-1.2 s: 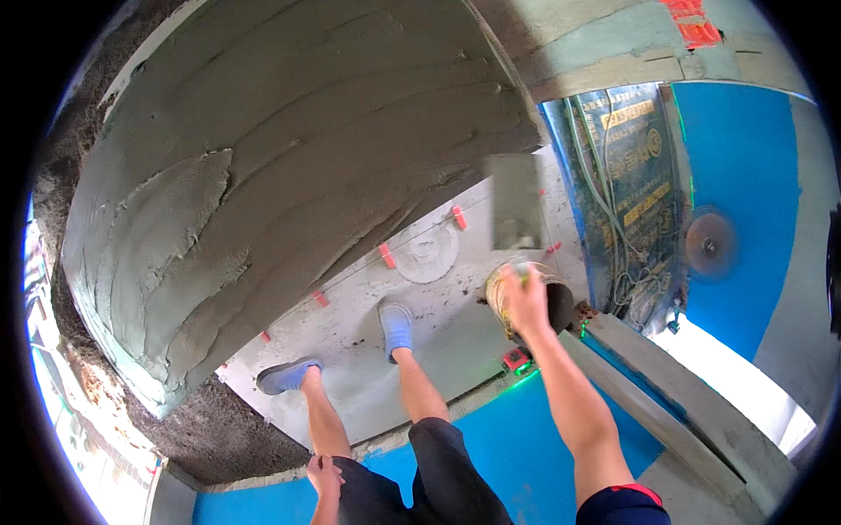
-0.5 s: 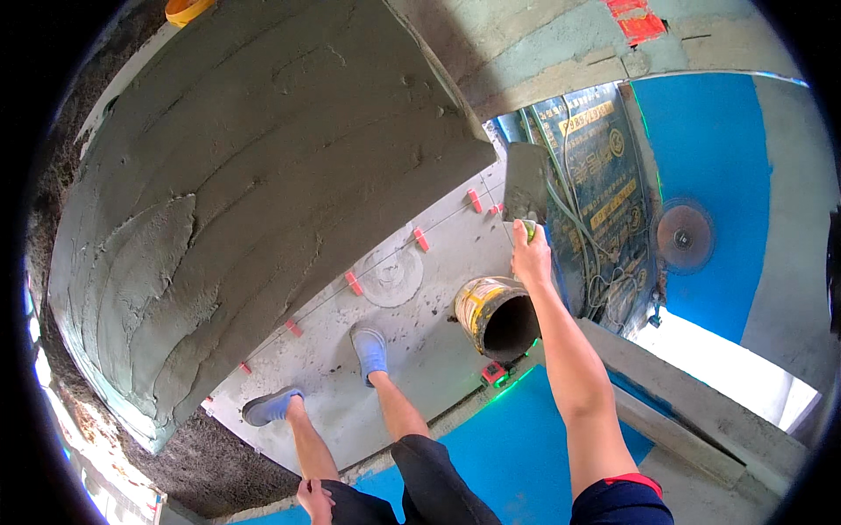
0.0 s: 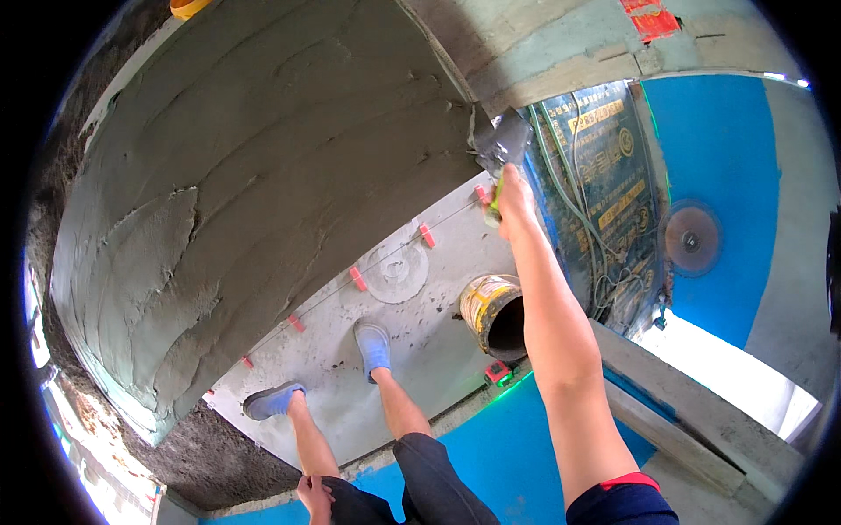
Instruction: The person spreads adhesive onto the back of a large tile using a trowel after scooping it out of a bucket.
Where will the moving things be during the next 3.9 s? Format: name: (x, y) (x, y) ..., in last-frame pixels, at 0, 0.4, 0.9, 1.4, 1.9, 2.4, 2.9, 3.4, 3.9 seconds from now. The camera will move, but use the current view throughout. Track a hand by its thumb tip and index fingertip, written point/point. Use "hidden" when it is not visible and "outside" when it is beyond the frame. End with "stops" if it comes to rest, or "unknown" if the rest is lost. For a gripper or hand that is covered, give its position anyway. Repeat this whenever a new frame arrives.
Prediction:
flat steel trowel with green handle: (503, 148) (487, 159) (297, 347) (231, 328) (195, 451) (360, 375) (508, 366) (503, 350) (510, 364)
left hand: (313, 475)/(318, 482) (318, 477)/(324, 483) (323, 479)/(329, 482) (318, 483)/(319, 485) (324, 495)/(325, 496) (313, 496)/(320, 497) (323, 486)/(328, 489) (359, 444)/(362, 448) (345, 373)/(351, 374)
right hand: (509, 166)/(494, 183) (516, 196)/(507, 211) (350, 373)/(369, 358) (295, 349)/(310, 341) (235, 459)/(245, 449) (403, 391)/(423, 381) (515, 381)/(523, 371) (489, 357)/(493, 353) (527, 207)/(523, 220)

